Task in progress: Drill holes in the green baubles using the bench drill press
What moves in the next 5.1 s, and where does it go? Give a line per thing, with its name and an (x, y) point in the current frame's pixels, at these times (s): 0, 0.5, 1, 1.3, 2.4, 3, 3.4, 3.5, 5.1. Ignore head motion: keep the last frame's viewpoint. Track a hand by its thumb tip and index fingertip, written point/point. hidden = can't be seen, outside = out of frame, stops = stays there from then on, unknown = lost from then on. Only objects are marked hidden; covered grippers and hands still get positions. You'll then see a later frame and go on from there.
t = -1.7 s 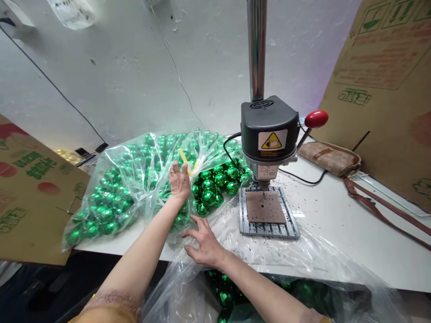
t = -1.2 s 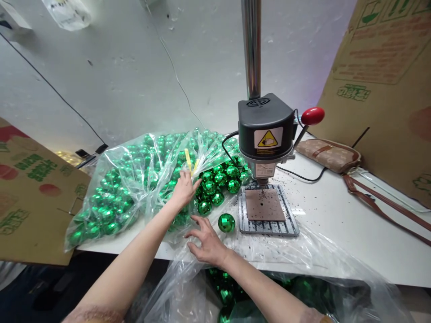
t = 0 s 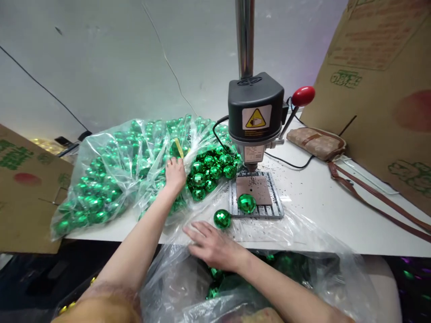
drill press lever with red knob: (302, 99) (302, 99) (302, 99) (302, 99) (299, 93) (298, 91) (300, 98) (301, 104) (303, 157)
green faceted bauble: (222, 219) (217, 221) (206, 211) (195, 218) (253, 182) (256, 184) stops
green faceted bauble: (246, 204) (228, 221) (221, 203) (223, 195) stops
left hand: (182, 166)/(184, 161) (215, 228)/(220, 211) (209, 213)/(208, 200) (208, 201)/(207, 189) (252, 185)/(244, 173) (257, 189)/(249, 175) (260, 192)/(250, 177) stops
right hand: (202, 248)/(192, 248) (223, 226)/(215, 216) (221, 206)/(213, 198) (380, 106)/(383, 82) (284, 54)/(281, 72) (280, 62)/(279, 73) (296, 63)/(297, 86) (298, 60)/(298, 88) (309, 149)/(295, 164)

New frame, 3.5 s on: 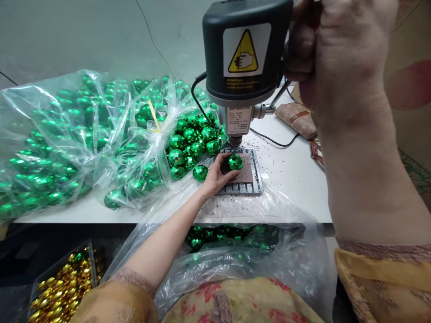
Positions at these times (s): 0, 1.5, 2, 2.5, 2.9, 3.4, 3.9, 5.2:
drill press lever with red knob: (303, 49) (294, 129) (290, 137) (301, 98) (299, 98) (305, 95) (309, 97) (299, 118)
green faceted bauble: (235, 163) (236, 163) (236, 163) (227, 178) hidden hidden hidden hidden
green faceted bauble: (200, 173) (200, 173) (200, 173) (200, 173) (200, 173) (211, 168) (229, 162) (235, 163)
left hand: (240, 170)/(232, 155) (241, 171)/(234, 156) (241, 171)/(234, 156) (235, 188)/(229, 172) (220, 243)/(220, 229) (216, 176)/(211, 160) (230, 169)/(225, 154) (239, 170)/(233, 155)
right hand: outside/(310, 3) (309, 110)/(282, 137) (293, 128)/(281, 146) outside/(296, 82) outside/(311, 89) outside/(294, 87) unknown

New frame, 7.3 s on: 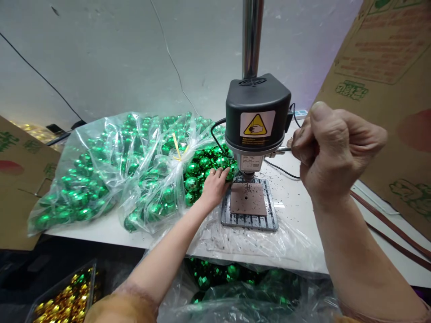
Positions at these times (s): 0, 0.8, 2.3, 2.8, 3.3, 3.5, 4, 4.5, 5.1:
drill press lever with red knob: (313, 144) (322, 145) (302, 179) (318, 148) (313, 149) (314, 149) (321, 151) (320, 151) (319, 136)
green faceted bauble: (228, 174) (246, 192) (248, 193) (240, 198) hidden hidden hidden hidden hidden
green faceted bauble: hidden hidden hidden hidden hidden (220, 176) (241, 189) (244, 191) (248, 192)
left hand: (227, 181)/(229, 170) (250, 198)/(245, 184) (253, 201)/(247, 185) (246, 205)/(241, 192) (215, 195)/(221, 188) (221, 182)/(224, 171) (243, 192)/(238, 181) (248, 197)/(241, 184) (254, 198)/(247, 184)
right hand: (314, 108)/(299, 146) (315, 109)/(303, 152) (293, 175)/(299, 198) (311, 118)/(301, 158) (312, 114)/(298, 155) (311, 116)/(300, 157) (315, 118)/(301, 158) (315, 122)/(301, 161) (306, 97)/(300, 143)

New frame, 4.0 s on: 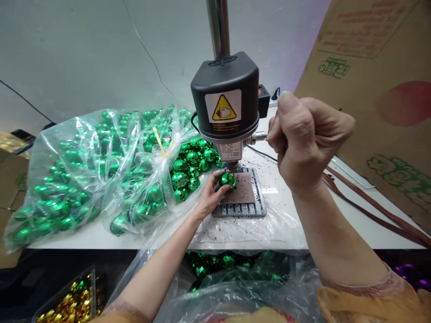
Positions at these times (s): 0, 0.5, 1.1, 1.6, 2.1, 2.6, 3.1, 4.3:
drill press lever with red knob: (290, 133) (289, 133) (287, 117) (286, 147) (283, 156) (280, 163) (287, 138) (288, 132)
green faceted bauble: (228, 180) (232, 182) (236, 183) (236, 184) (237, 184) (237, 184) (236, 183) hidden
left hand: (230, 184)/(225, 174) (236, 188)/(229, 176) (242, 189)/(234, 176) (242, 189)/(234, 176) (242, 189)/(234, 175) (242, 189)/(234, 175) (241, 188)/(233, 176) (223, 181)/(220, 171)
right hand: (280, 96)/(273, 143) (281, 101)/(273, 146) (271, 73)/(270, 126) (276, 122)/(273, 160) unknown

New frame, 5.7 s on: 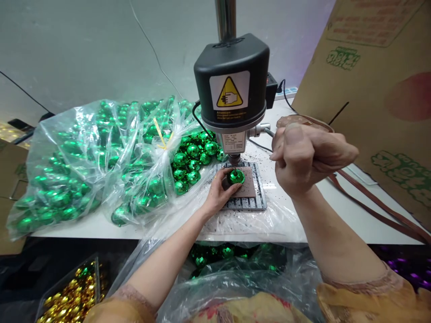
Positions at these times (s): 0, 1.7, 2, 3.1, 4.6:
drill press lever with red knob: (291, 146) (292, 121) (294, 122) (302, 123) hidden
green faceted bauble: hidden hidden (197, 171) (233, 174) (237, 178)
right hand: (286, 128)/(283, 166) (298, 73)/(278, 128) (291, 84)/(277, 133) (298, 78)/(280, 133) unknown

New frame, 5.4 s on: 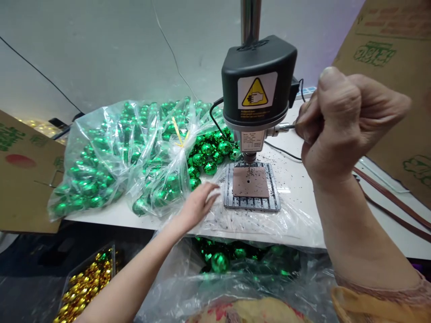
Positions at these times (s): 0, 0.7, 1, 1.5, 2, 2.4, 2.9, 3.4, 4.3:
drill press lever with red knob: (319, 117) (329, 120) (331, 119) (332, 118) (329, 123) (317, 140) (309, 152) (308, 157) (321, 119)
green faceted bauble: (210, 169) (227, 169) (240, 174) (247, 176) (251, 176) (251, 176) (251, 176) (251, 175) hidden
left hand: (217, 196)/(220, 192) (231, 173)/(225, 158) (242, 179)/(238, 164) (250, 182)/(247, 167) (256, 182)/(248, 167) (256, 182)/(248, 169) (256, 182)/(248, 169) (257, 182)/(248, 169) (213, 171)/(215, 162)
right hand: (324, 74)/(301, 126) (324, 80)/(303, 132) (327, 78)/(302, 131) (325, 81)/(304, 133) (320, 89)/(305, 139) (313, 118)/(301, 159) (305, 141)/(298, 168) (300, 139)/(298, 168) (324, 75)/(302, 127)

